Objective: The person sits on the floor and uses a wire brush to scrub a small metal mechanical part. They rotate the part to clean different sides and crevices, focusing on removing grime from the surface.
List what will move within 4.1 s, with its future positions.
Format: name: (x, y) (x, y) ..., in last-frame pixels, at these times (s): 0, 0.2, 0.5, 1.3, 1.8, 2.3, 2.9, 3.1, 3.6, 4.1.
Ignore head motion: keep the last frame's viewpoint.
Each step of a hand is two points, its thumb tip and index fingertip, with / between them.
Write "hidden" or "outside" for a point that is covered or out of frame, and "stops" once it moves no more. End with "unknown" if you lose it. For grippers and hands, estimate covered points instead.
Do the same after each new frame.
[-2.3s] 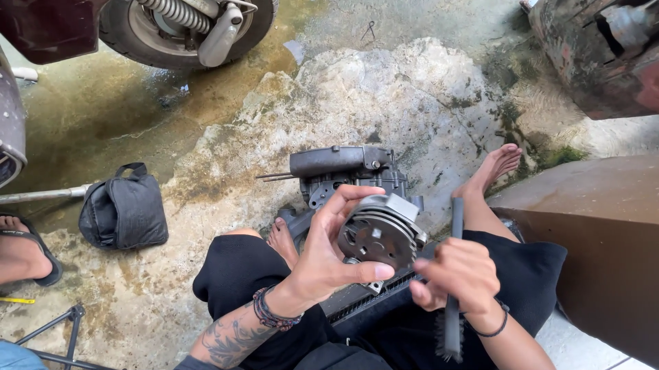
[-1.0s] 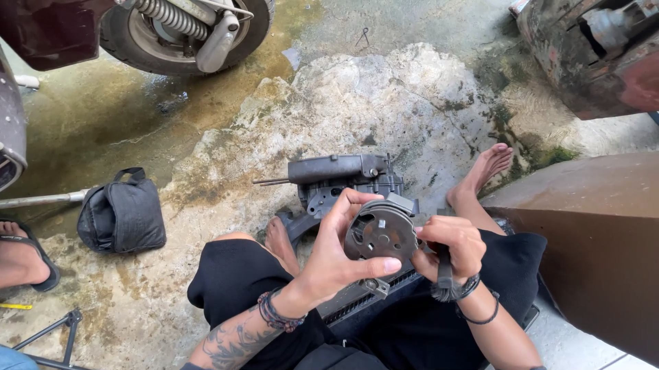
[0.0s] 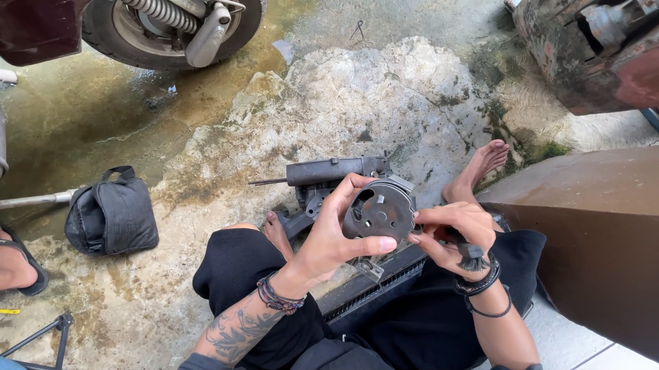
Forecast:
round metal gear selector housing: (381, 215) (374, 210) (371, 203) (362, 195) (360, 194) (365, 195) (357, 197) (360, 198) (360, 194) (357, 193)
grey wire brush: (461, 245) (461, 218) (455, 195) (477, 190) (439, 195) (447, 229) (401, 198) (407, 210) (413, 224) (422, 218)
left hand: (392, 245)/(383, 189) (389, 237)/(374, 181) (386, 228)/(359, 172) (375, 213)/(346, 166) (369, 200)/(359, 174) (371, 197)/(362, 186) (375, 213)/(336, 176) (381, 215)/(338, 180) (371, 206)/(337, 173) (366, 200)/(336, 170)
right hand: (413, 227)/(410, 214) (427, 257)/(441, 182) (430, 247)/(430, 195) (404, 206)/(437, 180) (450, 233)/(431, 172) (397, 204)/(397, 194) (410, 196)/(415, 181) (413, 185)/(428, 177) (409, 196)/(427, 193) (418, 186)/(432, 187)

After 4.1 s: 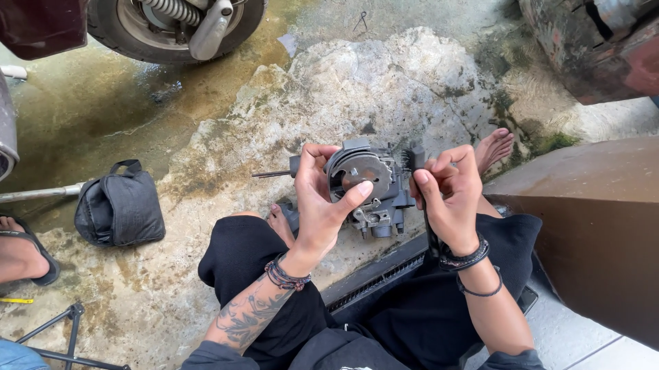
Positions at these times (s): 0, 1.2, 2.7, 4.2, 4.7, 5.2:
round metal gear selector housing: (359, 178) (349, 169) (366, 187) (369, 189) (370, 190) (366, 183)
grey wire brush: (425, 203) (433, 206) (442, 171) (449, 172) (443, 175) (453, 181)
left hand: (368, 184)/(338, 156) (347, 163)/(346, 146) (342, 163)/(368, 167) (350, 169)/(362, 155) (350, 166)/(367, 158) (345, 153)/(371, 160)
right hand: (421, 172)/(435, 172) (424, 178)/(438, 176) (403, 213)/(420, 187) (396, 224)/(419, 194) (398, 229)/(417, 199) (389, 217)/(418, 196)

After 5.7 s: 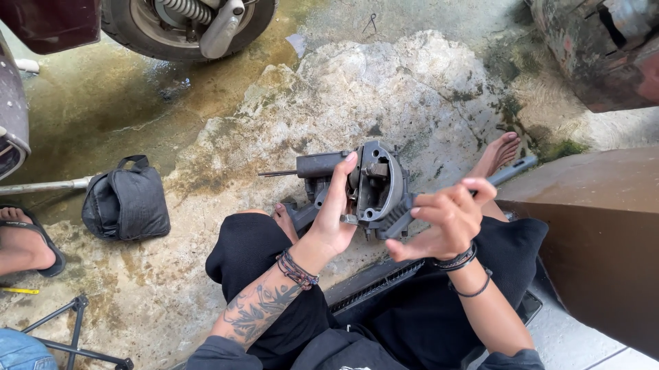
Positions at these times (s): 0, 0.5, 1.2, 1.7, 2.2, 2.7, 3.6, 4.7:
round metal gear selector housing: (375, 185) (364, 176) (356, 176) (352, 167) (361, 173) (374, 184) (379, 199) (395, 204)
grey wire brush: (459, 196) (457, 195) (427, 190) (449, 171) (439, 184) (452, 181) (430, 191) (466, 176)
left hand: (353, 155)/(381, 164) (337, 153)/(368, 154) (326, 165)/(333, 141) (318, 154)/(348, 138) (332, 150)/(368, 141) (364, 164)/(371, 148) (378, 178)/(391, 164) (399, 180)/(408, 164)
right hand: (385, 233)/(419, 214) (379, 223)/(411, 208) (384, 224)/(401, 204) (399, 193)/(425, 177) (380, 224)/(408, 194) (442, 196)/(442, 173) (420, 216)/(422, 188) (433, 201)/(442, 180)

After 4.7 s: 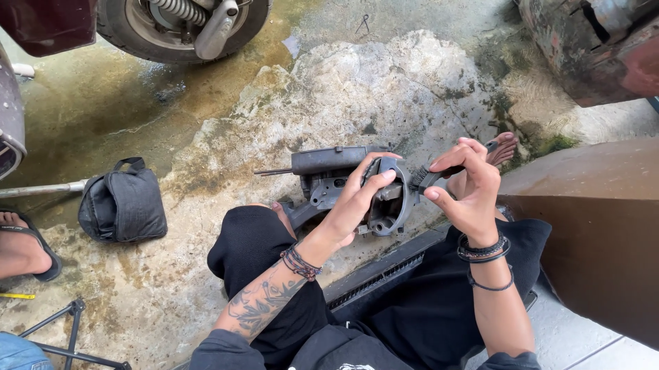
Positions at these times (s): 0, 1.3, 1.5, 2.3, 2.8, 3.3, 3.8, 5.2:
round metal gear selector housing: (387, 195) (384, 189) (388, 189) (388, 190) (389, 192) (388, 189) (384, 201) (420, 182)
grey wire brush: (455, 165) (435, 196) (439, 193) (438, 196) (441, 198) (446, 204) (440, 211) (471, 205)
left hand: (391, 171)/(399, 157) (374, 169)/(380, 147) (384, 176)/(370, 131) (392, 175)/(386, 166) (403, 187)/(397, 177) (410, 218)/(392, 127) (386, 171)/(395, 151) (409, 201)/(412, 154)
right hand: (423, 190)/(433, 170) (377, 236)/(390, 146) (385, 235)/(393, 149) (382, 232)/(396, 157) (385, 229)/(396, 151) (387, 236)/(400, 151) (378, 250)/(391, 166) (421, 228)/(441, 144)

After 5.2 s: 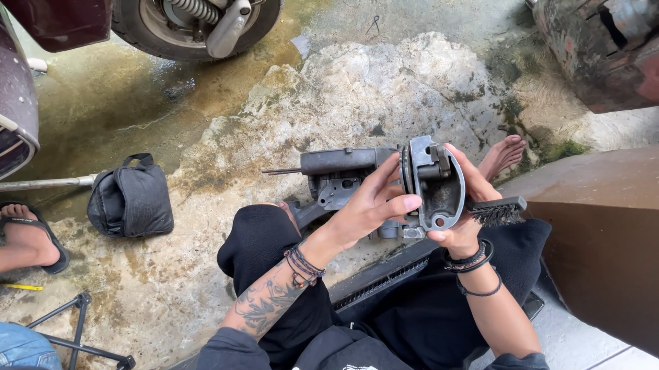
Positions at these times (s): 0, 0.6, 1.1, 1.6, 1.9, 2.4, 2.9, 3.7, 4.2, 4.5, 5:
round metal gear selector housing: (432, 185) (437, 181) (431, 190) (437, 197) (438, 183) (372, 155) (365, 154) (385, 171) (394, 175) stops
grey wire brush: (484, 210) (485, 210) (480, 213) (487, 232) (482, 211) (450, 174) (440, 160) (460, 170) (468, 175) (469, 170) (443, 186)
left hand: (422, 205)/(424, 157) (426, 214)/(429, 158) (389, 211)/(404, 123) (389, 198)/(429, 141) (432, 217)/(441, 172) (408, 190)/(373, 131) (388, 180)/(349, 117) (393, 197)/(380, 139) (394, 205)/(395, 149) stops
right hand: (432, 232)/(454, 147) (434, 222)/(462, 144) (428, 238)/(451, 152) (425, 252)/(461, 160) (423, 239)/(448, 150) (446, 225)/(446, 130) (447, 152)/(446, 145) (405, 183)/(426, 174) (408, 191)/(431, 180) (413, 187)/(437, 175) (392, 203)/(416, 188)

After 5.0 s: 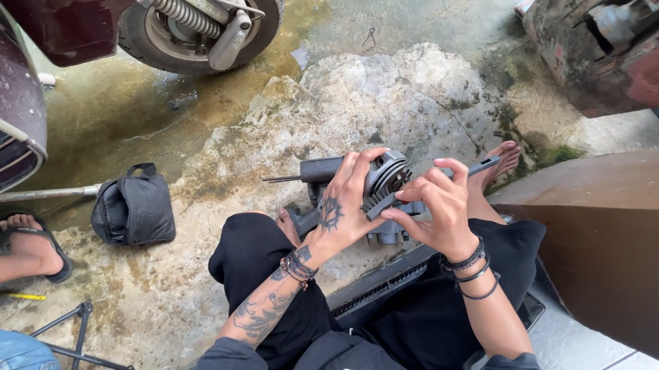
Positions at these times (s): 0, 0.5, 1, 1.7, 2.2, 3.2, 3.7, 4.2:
round metal gear selector housing: (386, 179) (382, 177) (382, 173) (378, 176) (383, 172) (384, 178) (362, 188) (372, 182)
grey wire brush: (432, 188) (455, 173) (449, 167) (449, 181) (428, 201) (446, 186) (457, 155) (476, 170)
left hand: (390, 206)/(387, 151) (389, 205)/(383, 147) (350, 160)/(367, 143) (366, 176)/(376, 149) (376, 183)/(377, 138) (381, 196)/(378, 142) (336, 157)/(390, 163) (352, 165)/(377, 146)
right hand: (384, 206)/(407, 191) (399, 192)/(421, 180) (448, 159)/(452, 159) (435, 174)/(442, 171) (403, 197)/(414, 193) (420, 185)/(429, 182) (461, 158)/(465, 154) (473, 177)/(470, 164)

